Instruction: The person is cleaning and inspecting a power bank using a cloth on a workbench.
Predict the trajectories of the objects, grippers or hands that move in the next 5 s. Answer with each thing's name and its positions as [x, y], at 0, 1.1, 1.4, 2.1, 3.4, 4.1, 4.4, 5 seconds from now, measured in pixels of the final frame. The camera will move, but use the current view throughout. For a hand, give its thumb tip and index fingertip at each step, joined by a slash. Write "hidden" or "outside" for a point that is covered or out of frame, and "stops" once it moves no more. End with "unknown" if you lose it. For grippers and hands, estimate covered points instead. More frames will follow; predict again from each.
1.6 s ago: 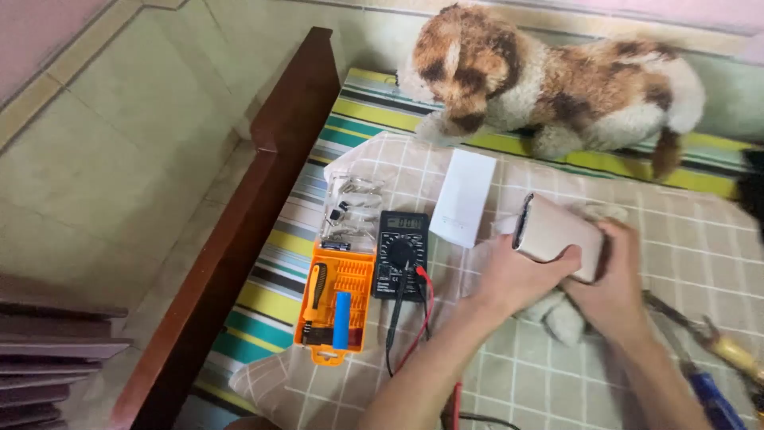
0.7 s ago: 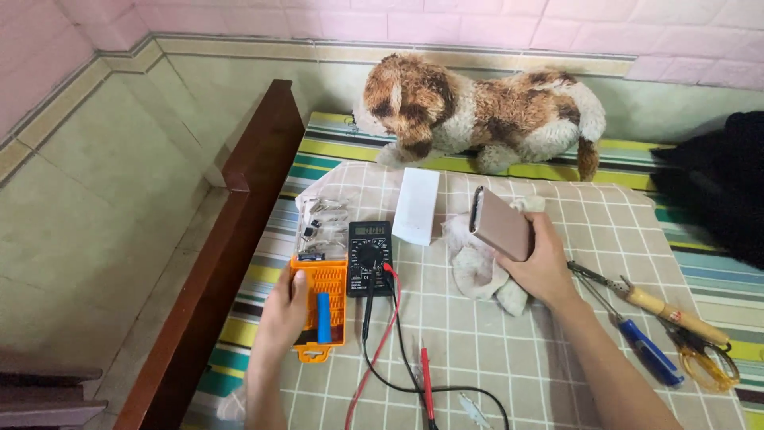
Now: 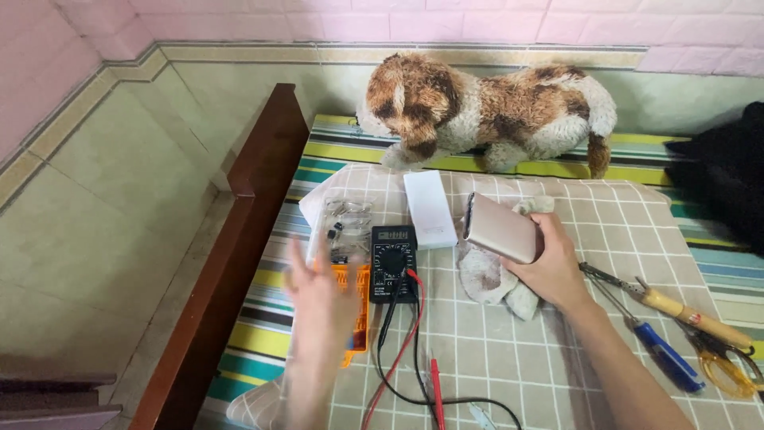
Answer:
pale pink metallic power bank: [501, 228] [486, 243] [499, 256] [511, 287] [514, 294] stops
off-white cleaning cloth: [497, 272] [524, 231] [541, 223] [502, 217] [499, 222] [513, 219] [511, 218] [502, 218]
left hand: [357, 259]/[320, 227] [476, 239]/[466, 244] [504, 257]/[493, 245] [528, 266]/[519, 274] [522, 281]/[525, 276] [522, 284]/[518, 282] [519, 278]/[518, 273] [521, 280]/[522, 272]
right hand: [503, 262]/[526, 222] [535, 232]/[534, 203] [546, 225]/[544, 210] [528, 275]/[521, 234] [532, 281]/[523, 249] [526, 278]/[548, 261] [522, 270]/[534, 251] [524, 271]/[523, 255]

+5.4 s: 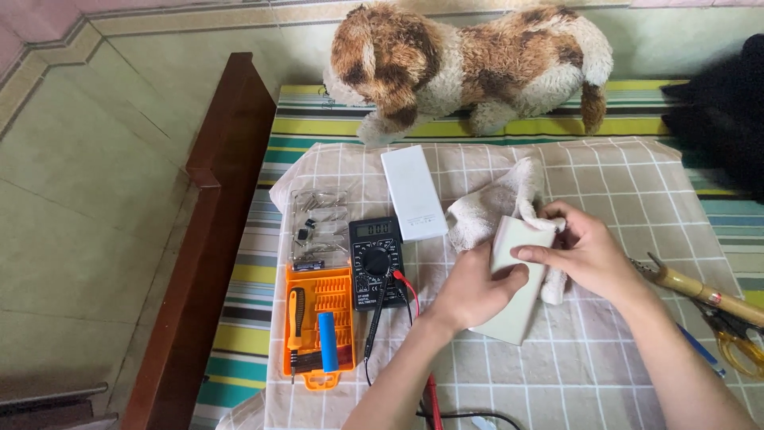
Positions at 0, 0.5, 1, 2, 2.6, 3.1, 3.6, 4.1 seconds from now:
right hand: [522, 257]/[530, 227] [518, 256]/[540, 240] [513, 249]/[530, 223] [515, 254]/[512, 214] [516, 254]/[534, 236] [516, 258]/[509, 222] [516, 260]/[536, 245] [518, 255]/[516, 221]

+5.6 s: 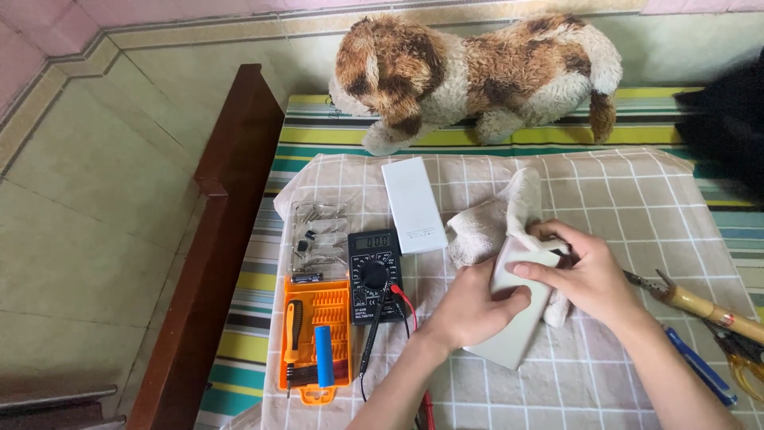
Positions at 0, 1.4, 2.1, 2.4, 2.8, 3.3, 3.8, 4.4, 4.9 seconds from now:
right hand: [519, 274]/[523, 240] [515, 261]/[551, 257] [512, 265]/[545, 258] [511, 264]/[542, 242] [511, 264]/[550, 251] [513, 263]/[540, 251] [511, 260]/[532, 251] [512, 256]/[544, 249] [510, 258]/[541, 237]

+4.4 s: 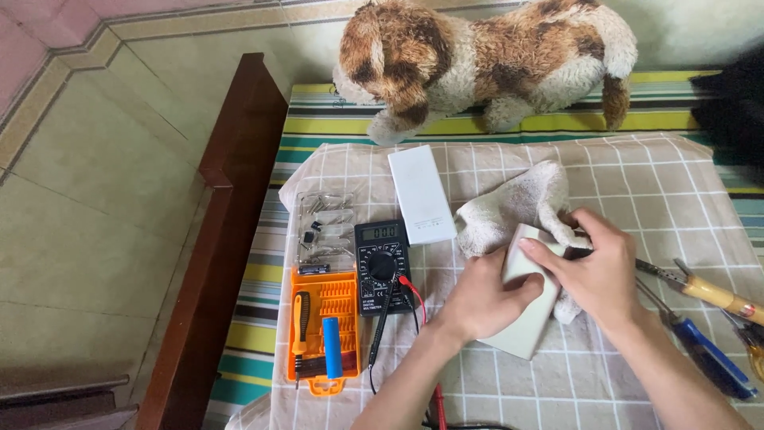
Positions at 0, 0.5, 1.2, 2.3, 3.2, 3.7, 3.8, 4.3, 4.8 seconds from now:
left hand: [534, 281]/[529, 276] [531, 278]/[526, 276] [546, 279]/[527, 283] [544, 281]/[525, 283] [528, 268]/[522, 252] [533, 279]/[523, 277] [531, 279]/[524, 280] [527, 275]/[521, 267] [528, 275]/[526, 265]
right hand: [524, 245]/[557, 237] [521, 247]/[554, 225] [521, 248]/[549, 225] [529, 252]/[530, 230] [541, 292]/[533, 214] [544, 311]/[523, 217] [544, 311]/[524, 217] [542, 306]/[536, 224] [541, 310]/[521, 219]

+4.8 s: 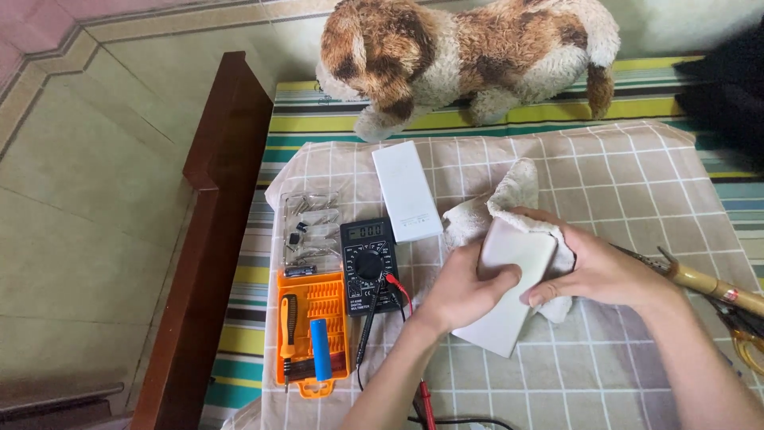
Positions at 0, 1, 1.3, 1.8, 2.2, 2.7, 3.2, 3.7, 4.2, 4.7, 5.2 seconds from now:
left hand: [513, 270]/[512, 260] [515, 277]/[511, 271] [515, 274]/[510, 269] [510, 266]/[508, 260] [508, 267]/[508, 262] [510, 268]/[504, 263] [507, 259]/[502, 251] [518, 278]/[511, 275] [517, 279]/[508, 277] [519, 278]/[513, 275] [518, 276]/[514, 269]
right hand: [527, 303]/[506, 213] [532, 308]/[514, 215] [529, 305]/[516, 220] [526, 295]/[523, 221] [526, 297]/[530, 231] [525, 300]/[540, 239] [524, 288]/[523, 217] [528, 301]/[507, 221] [536, 315]/[507, 220] [529, 304]/[508, 218] [535, 298]/[514, 220]

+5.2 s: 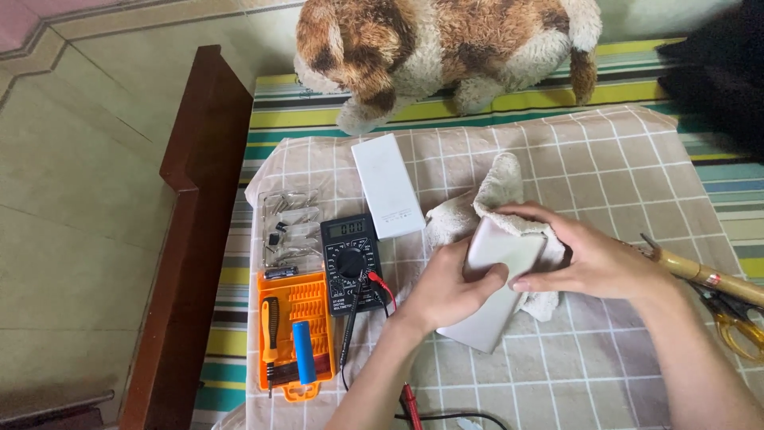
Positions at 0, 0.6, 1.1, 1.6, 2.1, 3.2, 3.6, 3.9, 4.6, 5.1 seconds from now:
off-white cleaning cloth: [494, 205] [495, 205] [498, 203] [501, 204] [500, 202] [499, 201] [495, 208] [495, 206] [502, 203] [510, 204]
left hand: [501, 269]/[497, 262] [497, 269]/[491, 266] [492, 262]/[493, 258] [492, 262]/[492, 259] [494, 261]/[490, 257] [495, 259]/[493, 242] [502, 270]/[500, 260] stops
right hand: [518, 291]/[496, 212] [520, 291]/[501, 213] [516, 280]/[510, 217] [516, 283]/[520, 229] [516, 280]/[523, 228] [511, 276]/[491, 199] [513, 293]/[484, 215] [517, 287]/[495, 211] [512, 282]/[506, 205] [527, 221]/[518, 208]

